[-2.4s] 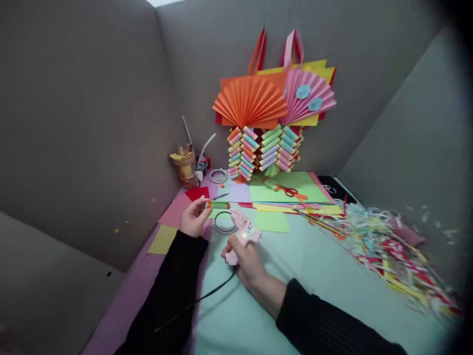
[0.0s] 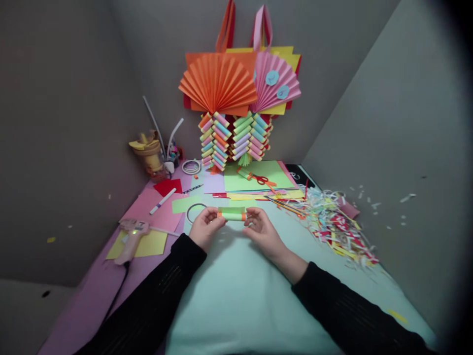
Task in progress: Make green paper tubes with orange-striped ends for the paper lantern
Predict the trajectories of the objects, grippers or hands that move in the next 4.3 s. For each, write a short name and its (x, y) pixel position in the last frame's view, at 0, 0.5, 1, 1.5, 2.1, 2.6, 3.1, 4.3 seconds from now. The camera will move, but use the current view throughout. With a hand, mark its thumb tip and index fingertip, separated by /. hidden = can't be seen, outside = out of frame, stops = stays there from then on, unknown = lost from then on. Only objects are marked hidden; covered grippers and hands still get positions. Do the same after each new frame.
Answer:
green paper tube with orange ends: (232, 214) (240, 220) (240, 222) (238, 223) (242, 229) (240, 229) (246, 225) (242, 235)
left hand: (225, 218)/(219, 214) (233, 222)/(226, 218) (233, 226)/(227, 218) (232, 224)/(226, 218) (235, 230)/(231, 225) (235, 233)/(229, 216) (231, 225)/(228, 228) (235, 237)/(236, 226)
right hand: (243, 228)/(249, 211) (245, 228)/(250, 219) (245, 226)/(250, 223) (245, 229)/(251, 225) (242, 235)/(241, 227) (240, 234)/(240, 230) (244, 228)/(245, 224) (239, 240)/(238, 235)

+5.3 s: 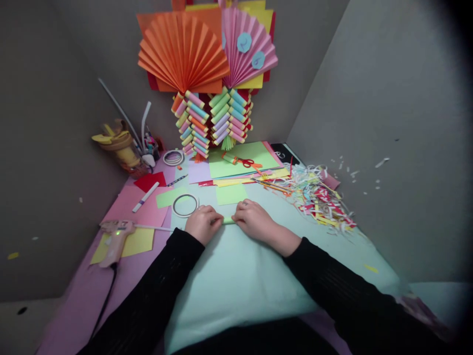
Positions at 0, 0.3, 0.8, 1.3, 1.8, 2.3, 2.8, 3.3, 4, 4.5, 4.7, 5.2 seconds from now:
left hand: (220, 218)/(223, 220) (219, 218)/(223, 220) (219, 218)/(221, 219) (221, 218)/(222, 219) (217, 217)/(217, 214) (223, 231)/(226, 212) (222, 230)/(228, 211) (225, 221)/(221, 212) (224, 220)/(220, 211) (228, 220)/(224, 215) (228, 219)/(223, 214) (233, 225)/(228, 219)
right hand: (235, 219)/(234, 224) (236, 217)/(235, 223) (236, 218)/(234, 222) (238, 219)/(236, 223) (239, 226)/(238, 231) (240, 224)/(236, 219) (239, 226)/(237, 222) (242, 218)/(240, 213) (240, 220)/(239, 216) (240, 220)/(240, 216) (241, 219)/(243, 216) (237, 223)/(235, 219)

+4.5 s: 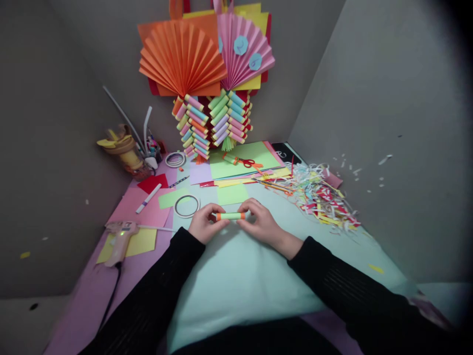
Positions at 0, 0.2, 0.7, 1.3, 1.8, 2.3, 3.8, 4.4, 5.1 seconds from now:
green paper tube with orange ends: (231, 216) (231, 216) (234, 220) (228, 212) (212, 206) (207, 206) (203, 204) stops
pink paper fan decoration with pastel tubes: (229, 89) (229, 89) (229, 89) (229, 89) (229, 89) (229, 89) (247, 82) (239, 90) (252, 83)
orange paper fan decoration with pastel tubes: (186, 92) (186, 92) (186, 92) (186, 92) (186, 92) (178, 92) (101, 58) stops
red and gold paper firecracker decoration: (248, 115) (248, 115) (248, 115) (248, 115) (248, 115) (248, 115) (248, 115) (222, 124) (242, 119)
left hand: (228, 220)/(223, 215) (228, 219)/(223, 214) (232, 224)/(228, 218) (225, 213)/(222, 208) (206, 199)/(211, 203) (201, 198)/(205, 203) (197, 197)/(198, 201) stops
right hand: (240, 220)/(239, 215) (241, 219)/(242, 216) (237, 223)/(235, 219) (235, 216)/(233, 210) (212, 154)/(212, 155) (188, 147)/(193, 138) (262, 141)/(252, 138) (235, 144)/(224, 141) (257, 141)/(251, 138)

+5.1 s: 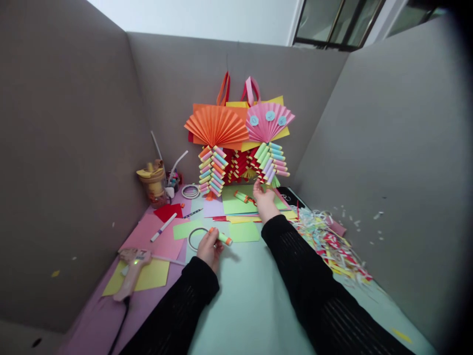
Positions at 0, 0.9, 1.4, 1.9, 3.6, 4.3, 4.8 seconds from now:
green paper tube with orange ends: (222, 237) (223, 238) (221, 237) (223, 238) (214, 235) (211, 233) (232, 236)
pink paper fan decoration with pastel tubes: (267, 141) (266, 141) (262, 143) hidden (252, 146) (258, 143) (258, 143)
red and gold paper firecracker decoration: (256, 165) (251, 167) (244, 168) hidden (227, 167) (233, 170) (229, 167)
left hand: (217, 229)/(217, 233) (217, 229)/(218, 233) (216, 228)/(216, 232) (218, 228)/(217, 234) (208, 227)/(208, 230) (206, 226)/(207, 230) (229, 235)/(222, 234)
right hand: (269, 184)/(263, 180) (267, 190)/(259, 182) (259, 187)/(251, 181) unknown

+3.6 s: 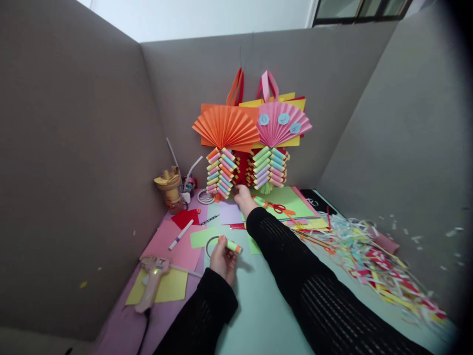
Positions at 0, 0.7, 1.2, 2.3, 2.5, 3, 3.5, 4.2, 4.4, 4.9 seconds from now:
green paper tube with orange ends: (232, 246) (229, 244) (252, 248) (265, 262) (266, 266) (269, 264) stops
left hand: (226, 236)/(226, 240) (224, 236)/(225, 240) (249, 248)/(241, 247) (265, 268)/(257, 259) (266, 271)/(256, 255) (269, 270)/(262, 262) (269, 269)/(261, 263) (268, 268)/(261, 263) (269, 267)/(260, 257) (269, 271)/(263, 266)
right hand: (238, 179)/(236, 178) (253, 187)/(251, 187) (272, 233)/(265, 236) (267, 268)/(268, 263) (266, 271)/(267, 267) (271, 271)/(270, 266) (272, 269)/(270, 263) (273, 271)/(273, 267) stops

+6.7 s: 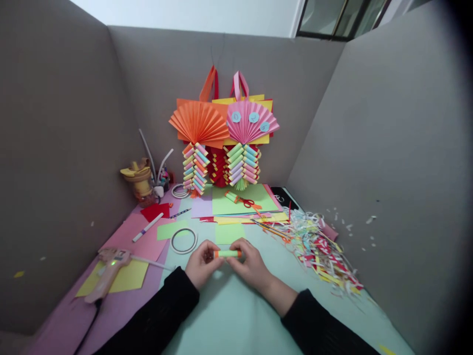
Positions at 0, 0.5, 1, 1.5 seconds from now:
left hand: (225, 258)/(217, 254) (226, 256)/(219, 243) (226, 258)/(222, 244) (224, 258)/(221, 252)

